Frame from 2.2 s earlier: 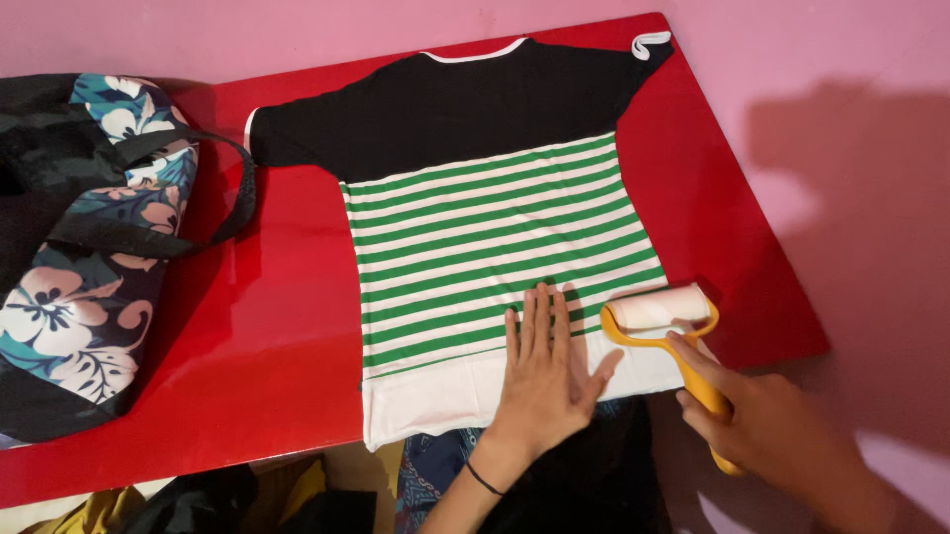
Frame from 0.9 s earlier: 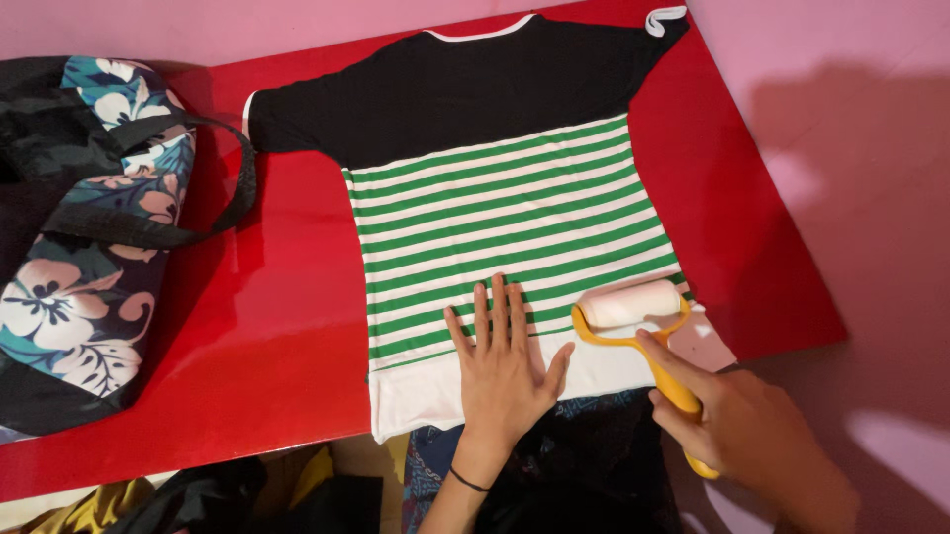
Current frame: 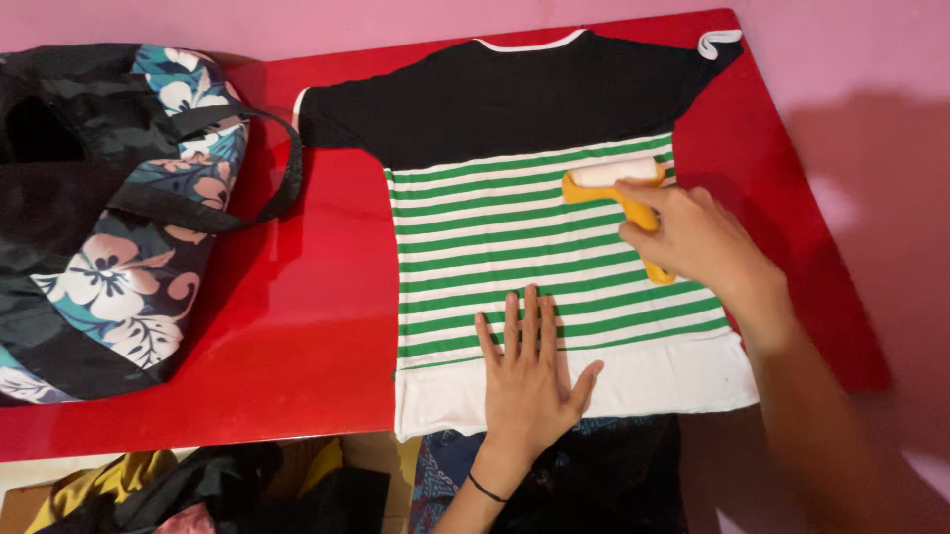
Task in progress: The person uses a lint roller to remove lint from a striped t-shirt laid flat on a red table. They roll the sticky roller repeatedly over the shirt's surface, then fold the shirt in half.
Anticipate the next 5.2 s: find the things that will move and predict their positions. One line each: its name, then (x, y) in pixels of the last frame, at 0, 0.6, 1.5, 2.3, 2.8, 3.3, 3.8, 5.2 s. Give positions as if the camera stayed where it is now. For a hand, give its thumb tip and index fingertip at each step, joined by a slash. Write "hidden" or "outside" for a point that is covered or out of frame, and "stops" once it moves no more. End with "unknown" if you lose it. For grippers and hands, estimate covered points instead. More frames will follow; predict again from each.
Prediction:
yellow lint roller: (623, 196) (610, 126) (731, 180) (642, 261) (360, 340) (305, 355) (265, 319) (265, 319)
green-striped black and white t-shirt: (542, 230) (542, 230) (542, 230) (542, 230) (542, 230) (542, 230) (542, 230) (553, 254)
left hand: (597, 363)/(542, 296) (596, 369)/(541, 303) (563, 378)/(574, 332) (431, 403)/(433, 377) (371, 466)/(333, 426) (345, 434)/(300, 401) (383, 380)/(348, 346) (465, 307)/(429, 263)
right hand: (626, 232)/(618, 185) (615, 135)/(603, 109) (741, 221)/(745, 171) (642, 309)/(651, 261) (346, 399)/(348, 342) (421, 394)/(401, 332) (600, 330)/(609, 290) (641, 241)/(662, 200)

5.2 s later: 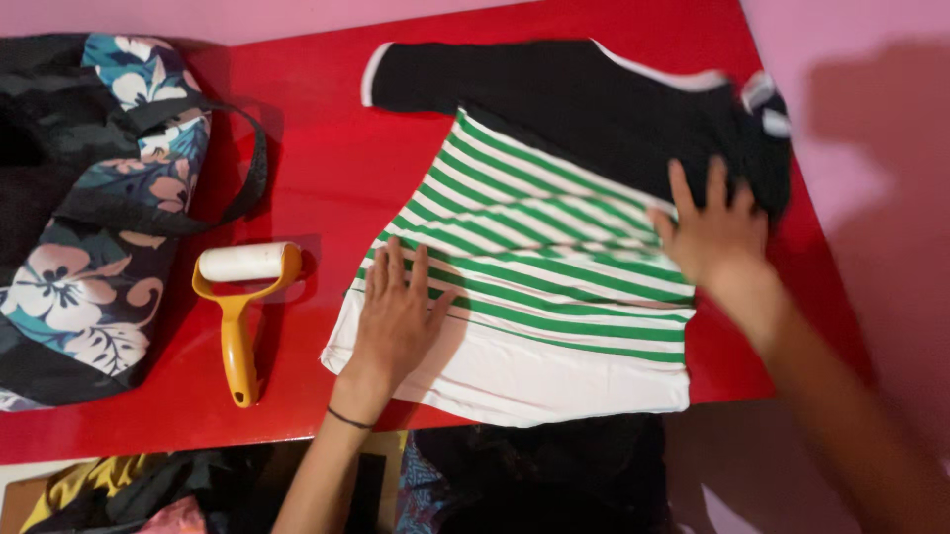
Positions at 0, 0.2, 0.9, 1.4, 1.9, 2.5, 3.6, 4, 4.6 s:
green-striped black and white t-shirt: (549, 230) (555, 260) (555, 195) (539, 181) (545, 164) (558, 203) (558, 203) (572, 223) (564, 228)
left hand: (455, 291)/(414, 243) (452, 309)/(399, 274) (436, 137)/(399, 108) (410, 108)/(382, 46) (462, 261)/(458, 195) (408, 382)/(368, 322) (363, 383)/(358, 358) (371, 414)/(360, 405) (361, 326)/(349, 315)
right hand: (645, 215)/(670, 167) (645, 313)/(675, 284) (645, 79)/(657, 41) (648, 50)/(656, 17) (693, 30)/(671, 19) (706, 314)/(711, 262) (807, 422)/(816, 375) (860, 415)/(857, 373) (881, 203)/(884, 180)

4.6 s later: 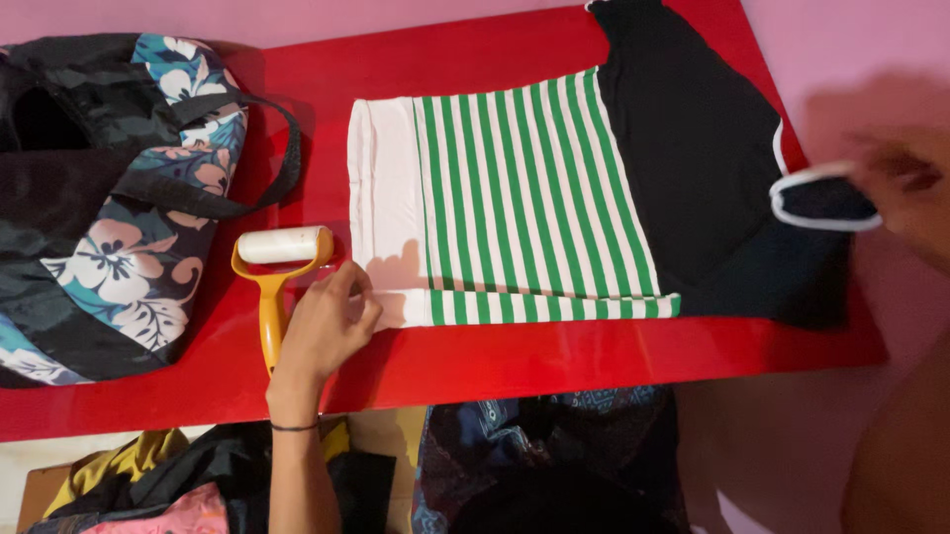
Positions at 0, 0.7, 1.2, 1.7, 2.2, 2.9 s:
green-striped black and white t-shirt: (564, 205) (561, 179) (561, 179) (561, 179) (572, 185) (569, 176)
left hand: (371, 296)/(360, 286) (356, 249)/(348, 236) (367, 294)/(353, 278) (387, 287)/(352, 251) (383, 272)/(373, 262) (372, 258)/(360, 249)
right hand: (869, 184)/(871, 162) (810, 151)/(815, 152) (773, 271)/(802, 249) (778, 244)/(807, 203) (740, 209)/(764, 176) (746, 174)/(760, 171)

